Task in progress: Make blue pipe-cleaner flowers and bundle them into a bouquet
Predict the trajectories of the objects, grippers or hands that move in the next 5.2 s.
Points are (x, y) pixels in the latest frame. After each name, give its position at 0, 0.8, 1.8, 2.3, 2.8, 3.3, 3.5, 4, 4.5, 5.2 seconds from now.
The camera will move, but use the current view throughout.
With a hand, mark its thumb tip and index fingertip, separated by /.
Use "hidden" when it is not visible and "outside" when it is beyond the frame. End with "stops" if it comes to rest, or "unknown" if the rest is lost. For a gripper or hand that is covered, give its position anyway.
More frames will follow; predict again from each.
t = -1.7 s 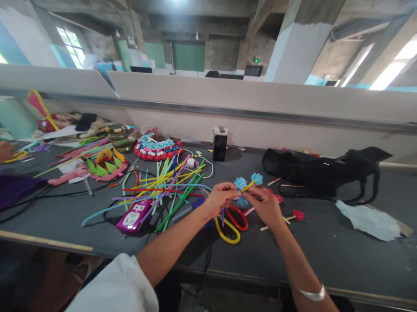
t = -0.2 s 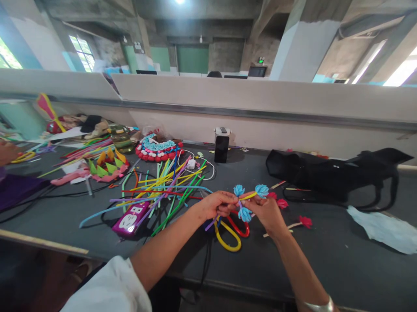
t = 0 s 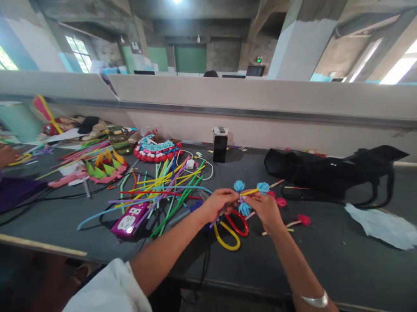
bunch of blue pipe-cleaner flowers: (244, 196) (246, 195) (243, 193) (244, 197) (240, 195) (240, 195) (240, 194) (242, 197) (242, 196) (249, 212)
left hand: (240, 195)/(237, 199) (243, 199)/(241, 195) (238, 195)/(235, 196) (241, 196)/(237, 197) (240, 197)/(237, 197) (238, 194)/(233, 196) (237, 193)/(232, 194) (237, 198)/(233, 199) (240, 197)/(233, 198) (247, 215)/(240, 211)
right hand: (242, 197)/(242, 195) (244, 195)/(243, 194) (241, 194)/(241, 199) (239, 199)/(239, 201) (243, 198)/(242, 204) (244, 199)/(239, 197) (241, 198)/(237, 199) (241, 198)/(243, 199) (241, 198)/(240, 196) (252, 203)/(250, 203)

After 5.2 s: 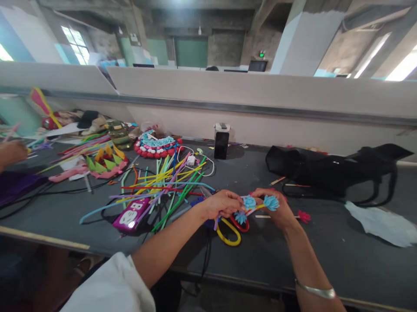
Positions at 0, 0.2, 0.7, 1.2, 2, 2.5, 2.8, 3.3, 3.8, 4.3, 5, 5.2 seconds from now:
bunch of blue pipe-cleaner flowers: (250, 209) (249, 208) (246, 200) (245, 210) (244, 207) (241, 201) (238, 192) (238, 188) (241, 191) (249, 210) (246, 211) (245, 210)
left hand: (248, 211)/(241, 208) (246, 206)/(241, 205) (245, 197)/(240, 197) (250, 210)/(243, 209) (246, 209)/(241, 208) (243, 201)/(234, 202) (237, 192)/(229, 194) (239, 190)/(236, 189) (242, 192)/(238, 193) (246, 210)/(244, 211) (246, 214)/(243, 213) (246, 212)/(245, 211)
right hand: (253, 199)/(251, 200) (253, 203)/(254, 208) (245, 201)/(245, 204) (244, 201)/(244, 203) (248, 200)/(250, 205) (245, 198)/(245, 204) (246, 197)/(240, 197) (245, 196)/(241, 196) (248, 195)/(243, 189) (253, 198)/(257, 179) (250, 206)/(250, 208) (250, 208)/(248, 212)

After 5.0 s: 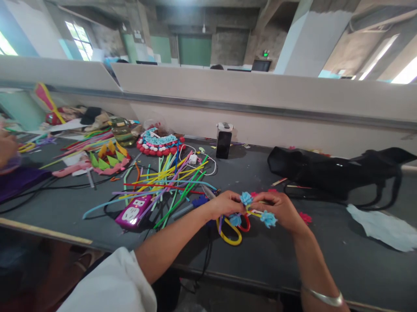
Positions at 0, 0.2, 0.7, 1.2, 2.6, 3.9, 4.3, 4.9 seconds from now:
bunch of blue pipe-cleaner flowers: (248, 211) (247, 210) (244, 193) (247, 198) (250, 207) (248, 201) (251, 218) (246, 209)
left hand: (248, 214)/(245, 213) (248, 212)/(247, 210) (243, 195)/(240, 195) (248, 198)/(244, 197) (247, 208)/(246, 210) (247, 204)/(248, 208) (252, 225)/(249, 227) (250, 212)/(246, 214)
right hand: (252, 206)/(252, 207) (252, 207)/(250, 211) (253, 205)/(246, 205) (252, 201)/(249, 200) (250, 204)/(247, 203) (252, 200)/(249, 198) (252, 206)/(249, 207) (256, 201)/(253, 201)

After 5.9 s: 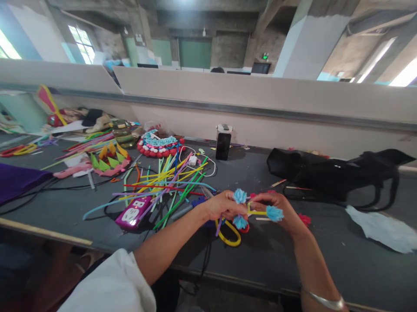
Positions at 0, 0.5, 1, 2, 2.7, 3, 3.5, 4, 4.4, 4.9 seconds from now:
bunch of blue pipe-cleaner flowers: (249, 211) (241, 200) (245, 201) (241, 193) (249, 220) (243, 202) (248, 208) (253, 221) stops
left hand: (248, 213)/(246, 217) (247, 200)/(243, 206) (245, 202)/(244, 207) (241, 193)/(243, 199) (251, 226)/(247, 225) (246, 203)/(245, 208) (248, 213)/(249, 218) (256, 226)/(254, 229) (254, 228)/(252, 226) (253, 228)/(251, 226)

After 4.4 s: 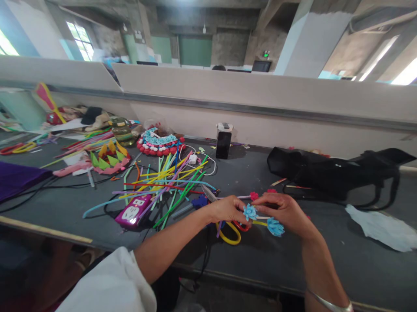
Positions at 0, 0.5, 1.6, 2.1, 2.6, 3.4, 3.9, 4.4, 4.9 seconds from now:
bunch of blue pipe-cleaner flowers: (253, 220) (251, 220) (243, 194) (240, 188) (241, 189) (245, 219) (238, 195) (244, 217) (239, 194)
left hand: (254, 227)/(252, 225) (253, 227)/(250, 224) (243, 198)/(242, 201) (242, 189)/(244, 195) (242, 191)/(240, 190) (254, 225)/(250, 224) (242, 192)/(239, 194) (251, 218)/(248, 219) (241, 191)/(239, 194)
right hand: (255, 208)/(253, 209) (253, 209)/(250, 210) (252, 202)/(249, 201) (253, 200)/(250, 201) (252, 201)/(248, 201) (251, 207)/(248, 207) stops

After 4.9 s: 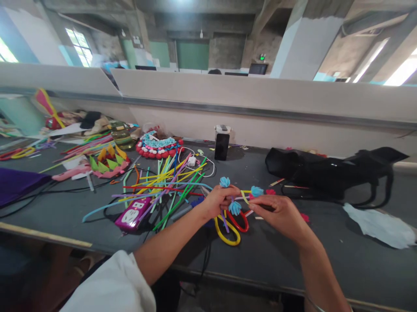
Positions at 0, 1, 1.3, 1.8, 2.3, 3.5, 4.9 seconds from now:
bunch of blue pipe-cleaner flowers: (237, 195) (236, 199) (236, 195) (242, 206) (241, 210) (238, 200) (237, 198)
left hand: (240, 192)/(238, 195) (243, 197)/(242, 199) (239, 191)/(237, 193) (249, 207)/(244, 208) (246, 212)/(247, 212) (245, 201)/(244, 203) (244, 197)/(242, 199)

